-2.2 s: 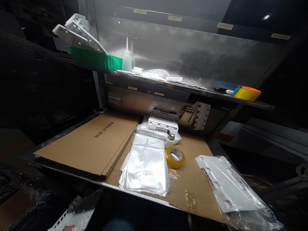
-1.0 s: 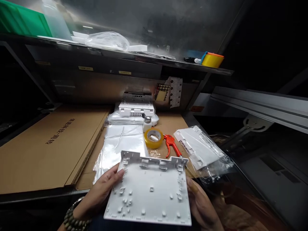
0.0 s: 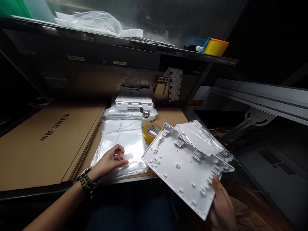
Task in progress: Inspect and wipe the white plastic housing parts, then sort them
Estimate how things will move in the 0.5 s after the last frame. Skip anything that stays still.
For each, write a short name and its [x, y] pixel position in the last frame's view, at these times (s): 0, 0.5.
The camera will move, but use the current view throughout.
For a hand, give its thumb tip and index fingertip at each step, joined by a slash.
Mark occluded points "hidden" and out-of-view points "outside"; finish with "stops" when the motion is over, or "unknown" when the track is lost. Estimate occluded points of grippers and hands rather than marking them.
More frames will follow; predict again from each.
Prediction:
white plastic housing: [183, 169] [181, 177]
right hand: [211, 174]/[199, 167] [203, 183]/[196, 176]

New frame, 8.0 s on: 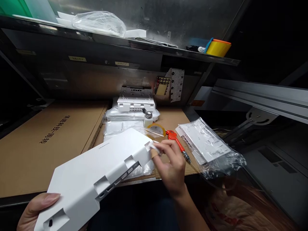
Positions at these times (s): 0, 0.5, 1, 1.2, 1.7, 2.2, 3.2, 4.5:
white plastic housing: hidden hidden hidden [114, 169] [108, 172] [116, 168] [118, 174] [138, 175]
small white wipe: [153, 147] [133, 168] [157, 154] [151, 159] [109, 184] [141, 163] [164, 154] [183, 154]
right hand: [156, 151]/[153, 146] [135, 169]/[132, 164] [154, 159]/[155, 152] [148, 165]/[153, 152] [114, 184]/[109, 183] [142, 167]/[141, 165] [163, 154]/[161, 154] [187, 150]/[178, 150]

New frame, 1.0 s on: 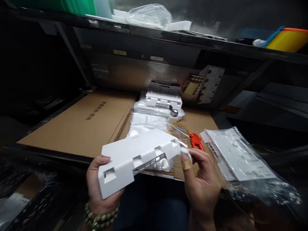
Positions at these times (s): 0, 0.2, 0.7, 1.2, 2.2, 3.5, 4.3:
white plastic housing: hidden [140, 156] [135, 157] [141, 155] [142, 162] [161, 168] [134, 142]
small white wipe: [185, 153] [177, 157] [138, 168] [168, 157] [189, 155] [216, 161] [173, 111]
right hand: [181, 157]/[184, 151] [173, 162]/[180, 150] [142, 169]/[139, 167] [168, 161]/[168, 160] [190, 155]/[185, 154] [221, 158]/[210, 155] [174, 111]/[174, 113]

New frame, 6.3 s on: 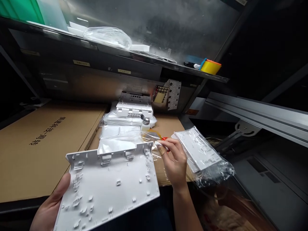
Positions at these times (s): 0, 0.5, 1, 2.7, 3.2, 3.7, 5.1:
white plastic housing: hidden [120, 187] [117, 197] [192, 192] [199, 183] [184, 193] [140, 210]
small white wipe: [157, 144] [159, 142] [111, 150] hidden hidden hidden hidden
clear plastic bag: [147, 137] [147, 137] [147, 137] [147, 137] [150, 143] [141, 164] [158, 165]
right hand: [162, 147]/[159, 143] [158, 145]/[157, 142] [113, 155]/[107, 151] [220, 195]/[203, 181] [220, 195]/[207, 178] [206, 188]/[193, 176] [163, 180]/[148, 177]

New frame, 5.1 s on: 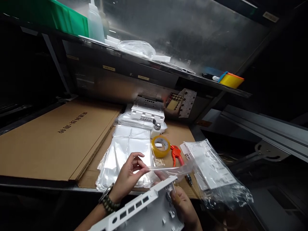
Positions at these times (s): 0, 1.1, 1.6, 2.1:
white plastic housing: [144, 215] outside outside outside
clear plastic bag: [166, 172] outside outside [73, 221]
left hand: [148, 167]/[144, 157] outside [43, 227]/[39, 224] [75, 219]/[61, 220]
right hand: [171, 189]/[155, 183] outside outside [101, 221]/outside

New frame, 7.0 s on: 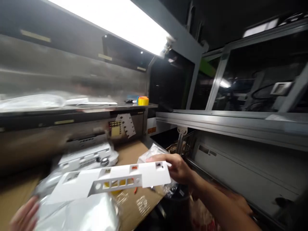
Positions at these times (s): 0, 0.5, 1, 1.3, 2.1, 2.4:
white plastic housing: [110, 180] outside outside [103, 214] outside outside
right hand: [160, 167]/[151, 159] [119, 204]/[110, 198] [136, 202]/[133, 192] [136, 194]/[133, 184] [138, 209]/[131, 202] [135, 214]/[129, 205]

